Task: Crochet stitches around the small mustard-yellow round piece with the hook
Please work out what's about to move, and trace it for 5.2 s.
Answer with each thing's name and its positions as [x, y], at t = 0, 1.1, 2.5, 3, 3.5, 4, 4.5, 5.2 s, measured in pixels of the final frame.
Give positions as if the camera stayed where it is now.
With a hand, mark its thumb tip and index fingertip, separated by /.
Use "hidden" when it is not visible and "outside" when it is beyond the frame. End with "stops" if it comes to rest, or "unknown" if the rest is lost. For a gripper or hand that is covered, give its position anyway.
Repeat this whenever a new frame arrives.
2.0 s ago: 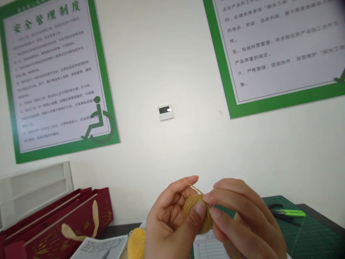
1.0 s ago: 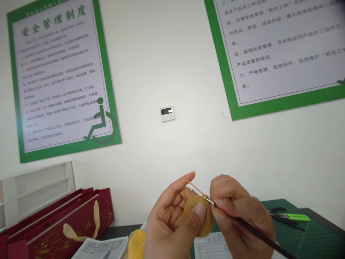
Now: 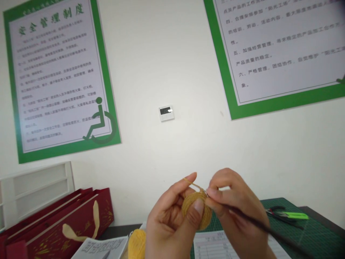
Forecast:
mustard-yellow round crochet piece: [197, 210] [198, 212] [203, 217] [198, 209] [197, 210] [207, 219] [200, 215] [199, 212]
crochet hook with dark handle: [256, 224] [236, 179] [244, 227] [238, 227] [218, 182] [242, 232] [222, 182] [244, 178]
left hand: [208, 200]/[193, 176] [209, 202]/[197, 180] [213, 206]/[199, 180] [211, 200]/[193, 175] [207, 198]/[194, 179] [212, 208]/[201, 178] [207, 206]/[200, 185] [209, 201]/[196, 181]
right hand: [210, 199]/[211, 206] [229, 183]/[221, 186] [223, 204]/[220, 210] [216, 208]/[212, 208] [213, 172]/[216, 194] [222, 208]/[219, 215] [223, 176]/[219, 195] [233, 182]/[227, 184]

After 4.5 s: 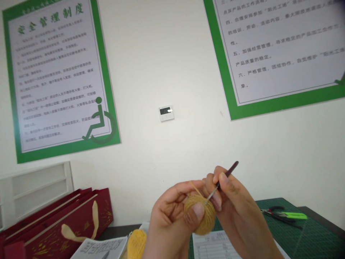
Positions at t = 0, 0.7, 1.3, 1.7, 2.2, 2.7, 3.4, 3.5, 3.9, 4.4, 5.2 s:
mustard-yellow round crochet piece: [201, 214] [200, 212] [200, 213] [199, 212] [197, 208] [198, 208] [196, 206] [197, 206] [205, 210] [200, 211] [200, 208]
crochet hook with dark handle: [222, 181] [245, 177] [254, 248] [254, 227] [247, 195] [277, 213] [258, 228] [276, 227] [253, 186] [239, 191] [238, 185]
left hand: [207, 206]/[200, 185] [209, 200]/[196, 181] [212, 203]/[198, 183] [213, 203]/[195, 180] [211, 200]/[191, 179] [210, 200]/[194, 181] [209, 200]/[196, 182] [209, 201]/[201, 186] [216, 206]/[213, 191] [217, 204]/[197, 182] [212, 199]/[193, 180]
right hand: [223, 176]/[219, 194] [233, 181]/[227, 184] [220, 208]/[215, 212] [229, 211]/[227, 206] [233, 185]/[231, 207] [233, 193]/[238, 212] [236, 203]/[240, 220] [241, 197]/[243, 220] [233, 172]/[241, 201] [213, 193]/[215, 194] [219, 185]/[218, 187]

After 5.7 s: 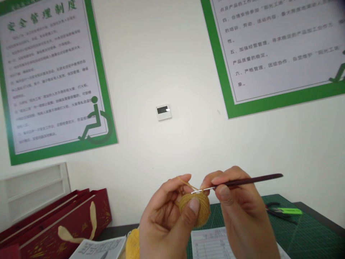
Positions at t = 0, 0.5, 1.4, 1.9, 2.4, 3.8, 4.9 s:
mustard-yellow round crochet piece: [195, 209] [195, 213] [197, 212] [190, 204] [191, 206] [194, 209] [196, 211]
crochet hook with dark handle: [238, 183] [253, 184] [246, 224] [244, 223] [217, 180] [234, 176] [248, 222]
left hand: [201, 198]/[186, 179] [199, 199]/[185, 179] [199, 202]/[185, 176] [199, 194]/[180, 170] [198, 194]/[184, 174] [199, 197]/[188, 180] [205, 202]/[188, 178]
right hand: [220, 184]/[218, 186] [230, 191]/[226, 190] [215, 203]/[213, 207] [212, 202]/[209, 202] [208, 177]/[210, 192] [224, 181]/[218, 184] [214, 203]/[214, 208]

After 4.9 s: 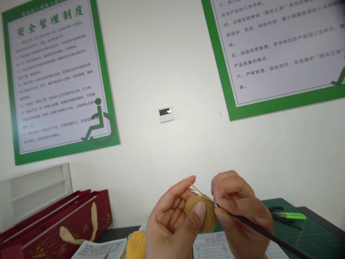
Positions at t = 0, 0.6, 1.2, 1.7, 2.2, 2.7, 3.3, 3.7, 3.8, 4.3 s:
mustard-yellow round crochet piece: [201, 214] [195, 210] [204, 216] [201, 217] [196, 209] [196, 210] [199, 213] [201, 214] [197, 208] [196, 206]
crochet hook with dark handle: [252, 226] [246, 181] [237, 235] [223, 183] [236, 184] [254, 183] [241, 242] [244, 225] [227, 227] [222, 180]
left hand: [210, 205]/[192, 180] [204, 200]/[190, 181] [212, 209]/[198, 181] [203, 208]/[198, 190] [207, 201]/[193, 185] [204, 202]/[192, 186] [210, 207]/[194, 184] [209, 204]/[193, 178] [209, 202]/[191, 178] [204, 200]/[191, 185]
right hand: [218, 206]/[219, 211] [229, 181]/[222, 193] [216, 205]/[213, 216] [224, 178]/[220, 197] [219, 186]/[216, 188] [233, 191]/[226, 191] [223, 206]/[212, 215] [216, 203]/[215, 208] [211, 202]/[207, 206] [217, 173]/[217, 195]

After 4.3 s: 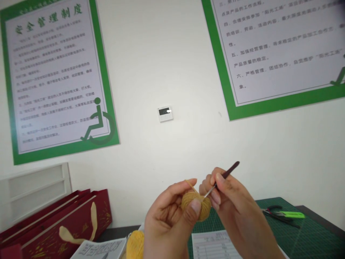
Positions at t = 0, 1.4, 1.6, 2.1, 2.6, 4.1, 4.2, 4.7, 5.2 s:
mustard-yellow round crochet piece: [196, 206] [203, 208] [199, 206] [198, 209] [203, 215] [210, 220] [212, 225] [202, 214] [204, 212]
crochet hook with dark handle: [222, 179] [232, 185] [232, 182] [255, 181] [236, 238] [237, 229] [248, 227] [219, 182] [242, 183]
left hand: [204, 199]/[191, 184] [208, 202]/[192, 178] [203, 198]/[189, 180] [203, 198]/[190, 181] [210, 206]/[195, 183] [210, 209]/[199, 180] [209, 211]/[203, 181] [204, 204]/[195, 183] [210, 205]/[198, 184]
right hand: [217, 173]/[217, 194] [215, 187]/[212, 186] [219, 183]/[214, 186] [234, 186]/[227, 187] [223, 210]/[216, 220] [222, 206]/[216, 211] [225, 210]/[221, 211] [220, 177]/[215, 194] [228, 185]/[222, 185]

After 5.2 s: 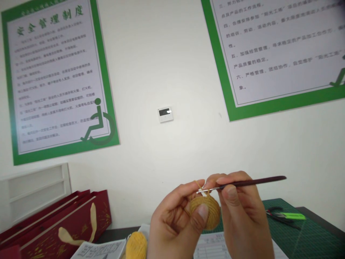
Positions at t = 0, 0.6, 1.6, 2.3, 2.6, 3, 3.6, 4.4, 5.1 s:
mustard-yellow round crochet piece: [205, 212] [200, 211] [206, 219] [203, 215] [208, 216] [201, 215] [199, 211] [209, 229] [200, 213]
crochet hook with dark handle: [243, 183] [270, 189] [269, 190] [261, 235] [245, 242] [245, 224] [231, 177] [253, 206] [240, 183]
left hand: [211, 206]/[199, 185] [207, 204]/[193, 184] [207, 206]/[193, 185] [208, 205]/[191, 183] [211, 208]/[195, 182] [208, 204]/[192, 177] [204, 199]/[190, 178] [205, 210]/[199, 180] [207, 203]/[193, 182]
right hand: [229, 186]/[222, 186] [239, 193]/[231, 194] [245, 197]/[236, 197] [234, 218]/[227, 217] [229, 217]/[222, 222] [215, 206]/[214, 210] [226, 177]/[222, 196] [233, 206]/[228, 205] [227, 187]/[219, 188]

